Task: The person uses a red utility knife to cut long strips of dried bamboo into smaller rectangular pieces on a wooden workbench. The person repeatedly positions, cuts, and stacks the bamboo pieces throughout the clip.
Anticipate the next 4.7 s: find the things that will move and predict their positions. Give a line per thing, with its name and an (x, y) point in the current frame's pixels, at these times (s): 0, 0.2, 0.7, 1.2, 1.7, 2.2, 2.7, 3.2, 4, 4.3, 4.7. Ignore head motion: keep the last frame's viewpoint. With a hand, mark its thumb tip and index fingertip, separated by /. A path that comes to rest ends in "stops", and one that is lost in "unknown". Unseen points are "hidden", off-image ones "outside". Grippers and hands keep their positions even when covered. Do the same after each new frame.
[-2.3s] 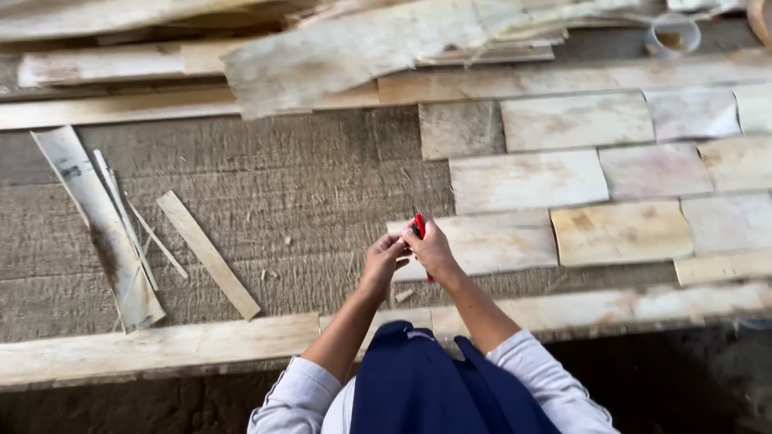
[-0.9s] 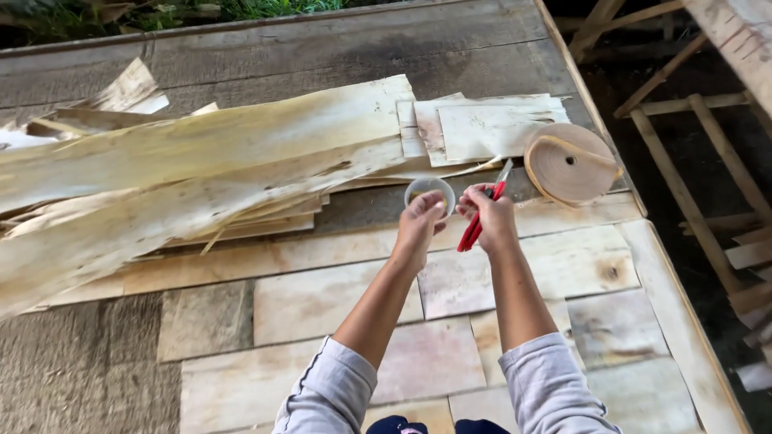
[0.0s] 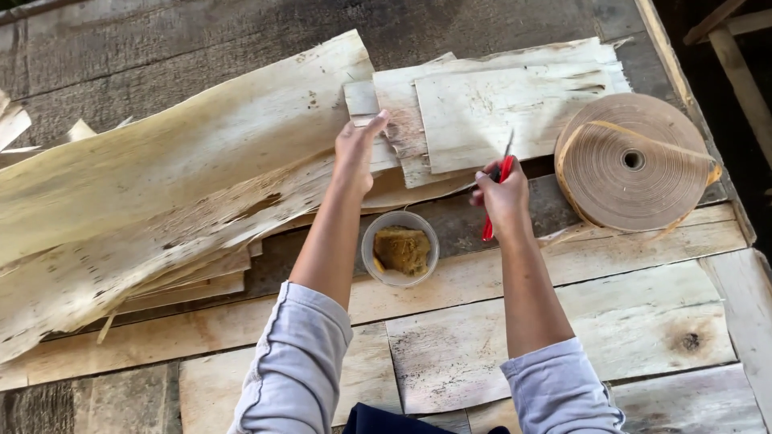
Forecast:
red utility knife: (499, 187) (481, 181) (447, 183) (362, 349) outside outside outside outside (224, 293) (236, 275) (222, 263)
stack of short bamboo sheets: (489, 111) (491, 111) (461, 93) (371, 156) (271, 355) outside outside outside stops
long wide speckled bamboo sheet: (157, 247) (157, 247) (157, 247) (157, 247) (157, 247) (157, 247) (157, 247) (157, 247) (157, 247) (104, 255) (54, 215)
long curled yellowish bamboo sheet: (181, 157) (181, 157) (181, 157) (181, 157) (181, 157) (181, 157) (181, 157) (181, 157) (181, 157) (14, 222) outside
left hand: (388, 114)/(358, 127) (396, 135)/(371, 122) (373, 118)/(357, 101) (243, 306)/(234, 289) outside outside outside outside (157, 280)/(172, 283) (114, 246)/(149, 243) (13, 211)/(65, 200)
right hand: (479, 176)/(486, 174) (455, 193)/(473, 146) (436, 162)/(433, 132) (353, 327)/(328, 305) outside outside outside outside (204, 266)/(217, 262) (215, 261)/(231, 241) (203, 248)/(211, 243)

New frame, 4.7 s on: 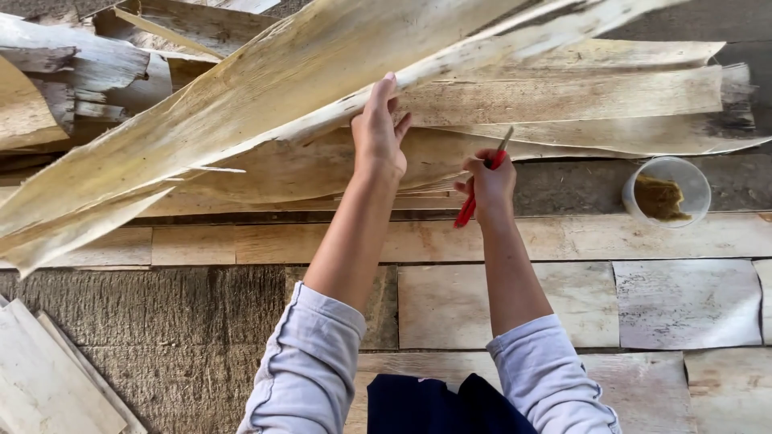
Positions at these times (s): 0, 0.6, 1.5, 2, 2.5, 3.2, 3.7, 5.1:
red utility knife: (484, 181) (467, 185) (468, 162) (476, 153) (519, 185) outside outside outside
long bamboo strip with dark ragged end: hidden hidden (546, 105) (535, 105) (559, 100) (533, 301) (307, 419) outside
long wide speckled bamboo sheet: (374, 96) (363, 100) (359, 39) (384, 14) (147, 56) (369, 55) stops
long curled yellowish bamboo sheet: (277, 84) (63, 228) (45, 142) (154, 40) (86, 201) (121, 280) stops
left hand: (391, 78)/(398, 83) (366, 116)/(377, 139) (354, 52)/(358, 66) (358, 4)/outside (341, 81)/(363, 98) (314, 319)/(320, 306) (154, 393)/(167, 373) outside/(36, 422)
right hand: (466, 163)/(476, 159) (459, 159)/(468, 157) (479, 124)/(472, 133) (480, 119)/(476, 125) (506, 148)/(516, 146) (500, 433)/(540, 420) outside outside

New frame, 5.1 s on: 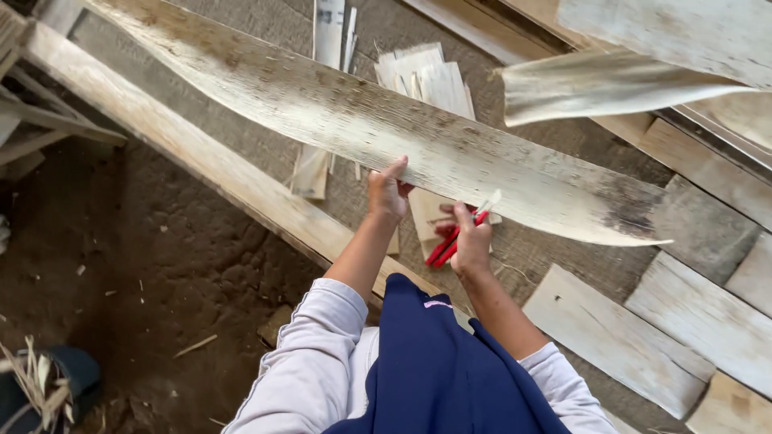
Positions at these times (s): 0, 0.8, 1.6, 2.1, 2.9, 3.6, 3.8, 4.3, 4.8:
red utility knife: (462, 233) (421, 175) (320, 96) (354, 129) (399, 133) (470, 176) (466, 172) (452, 162) (363, 118)
stack of short bamboo sheets: (425, 84) (425, 84) (425, 84) (425, 84) (425, 84) (401, 104) (404, 107) (396, 116) (386, 112)
long bamboo strip with dark ragged end: (374, 123) (332, 68) (260, 19) (238, 43) stops
long narrow stained strip: (316, 163) (316, 163) (316, 163) (316, 163) (302, 59) (306, 77) stops
left hand: (406, 159)/(395, 158) (321, 82)/(300, 82) (244, 37)/(237, 26) (241, 54)/(235, 32) (317, 87)/(308, 60) (392, 159)/(379, 148) (396, 158)/(383, 150) (381, 138)/(371, 135) (293, 82)/(279, 70)
right hand: (457, 204)/(457, 207) (403, 172)/(409, 169) (297, 67)/(317, 66) (338, 133)/(355, 134) (393, 139)/(402, 129) (453, 177)/(472, 172) (446, 172)/(463, 170) (435, 159)/(448, 164) (350, 120)/(358, 118)

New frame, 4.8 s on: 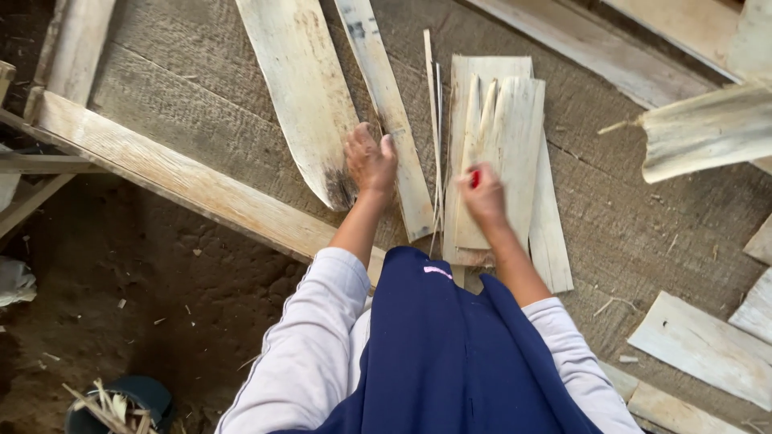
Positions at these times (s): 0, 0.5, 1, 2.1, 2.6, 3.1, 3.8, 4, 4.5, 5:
red utility knife: (474, 178) (403, 177) (324, 172) (381, 150) (531, 194) (545, 197) (575, 152) (569, 133) (457, 132) (488, 171)
stack of short bamboo sheets: (498, 166) (498, 166) (498, 166) (498, 166) (492, 164) (486, 157) (441, 128) (403, 132) (436, 149) (443, 151)
bamboo piece with dark knot: (550, 223) (550, 223) (550, 223) (550, 223) (548, 243) (528, 211) (542, 130) (512, 118) (364, 118) (367, 113)
long bamboo strip with dark ragged end: (302, 94) (300, 78) (251, 98) stops
long narrow stained strip: (388, 115) (387, 85) (254, 74) (260, 215) stops
left hand: (386, 140)/(368, 127) (309, 150)/(287, 130) (304, 119)/(297, 108) (313, 131)/(301, 115) (462, 186)/(446, 167) (476, 186)/(465, 175) (426, 163)/(413, 147) (379, 149)/(357, 129) (337, 133)/(332, 114) (354, 144)/(328, 123)
right hand: (459, 182)/(466, 177) (396, 185)/(400, 170) (312, 181)/(310, 155) (376, 159)/(377, 151) (525, 203)/(533, 196) (536, 208)/(548, 195) (564, 165)/(578, 156) (552, 139)/(569, 128) (441, 147)/(448, 132) (463, 166)/(475, 166)

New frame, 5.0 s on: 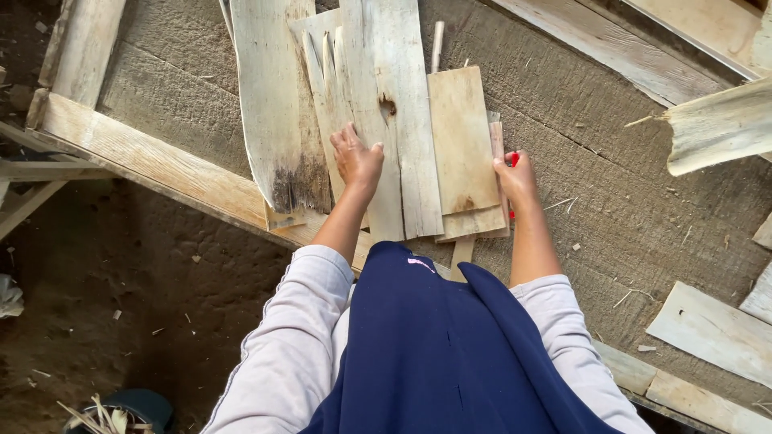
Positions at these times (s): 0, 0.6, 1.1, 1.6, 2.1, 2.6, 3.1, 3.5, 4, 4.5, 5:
red utility knife: (513, 169) (483, 156) (498, 170) (587, 187) (603, 232) (661, 210) (707, 167) (557, 230) (596, 240) (619, 258) (619, 251)
narrow wooden guide slat: (463, 253) (463, 253) (490, 192) (566, 208) (553, 222) (553, 222) (553, 222) (554, 209) (596, 217) (624, 238) (620, 229)
stack of short bamboo sheets: (466, 151) (429, 97) (375, 98) stops
bamboo piece with dark knot: (393, 115) (370, 93) (377, 66) (435, 117) (473, 167) (473, 167) (473, 167) (479, 163) (498, 185) (522, 184) (519, 193)
left hand: (380, 147)/(353, 126) (346, 97)/(347, 91) (367, 89)/(355, 80) (465, 152)/(451, 147) (542, 229)/(533, 230) (642, 187)/(627, 184) (683, 103)/(675, 73) (489, 179)/(505, 136) (520, 164)/(518, 162) (551, 225)/(567, 183) (548, 202)/(566, 175)
right hand: (488, 165)/(498, 164) (461, 124)/(471, 111) (480, 185)/(500, 181) (577, 193)/(585, 194) (612, 202)/(616, 204) (691, 177)/(691, 183) (720, 135)/(724, 134) (537, 239)/(563, 228) (575, 239)/(601, 234) (597, 250)/(623, 249) (598, 246)/(624, 242)

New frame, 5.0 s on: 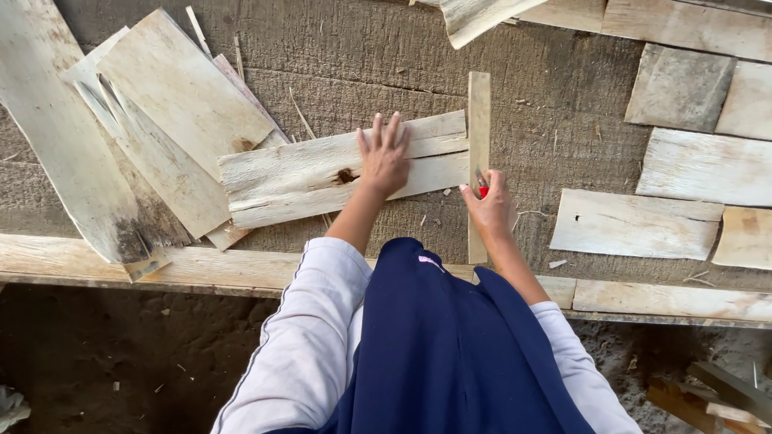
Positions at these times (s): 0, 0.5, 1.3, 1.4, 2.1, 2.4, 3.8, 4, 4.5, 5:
red utility knife: (482, 188) (462, 205) (453, 201) (447, 203) (434, 217) (438, 209) (372, 235) (376, 234) (373, 235) (390, 229)
narrow wooden guide slat: (479, 165) (442, 165) (441, 161) (433, 165) (415, 171) (425, 164) (351, 175) stops
bamboo piece with dark knot: (346, 169) (351, 164) (383, 168) (384, 168) (405, 167) (418, 164) (438, 167) stops
left hand: (403, 162)/(410, 129) (426, 171)/(430, 139) (380, 143)/(386, 117) (367, 167)/(364, 129) (358, 179)/(365, 135) (373, 148)/(376, 145) (360, 213)/(353, 177) stops
right hand: (460, 190)/(485, 176) (435, 197)/(457, 171) (434, 195)/(456, 168) (428, 198)/(448, 171) (413, 209)/(432, 178) (423, 205)/(442, 179) (363, 245)/(374, 206) (367, 242)/(378, 202) (363, 247)/(375, 204) (379, 241)/(385, 231)

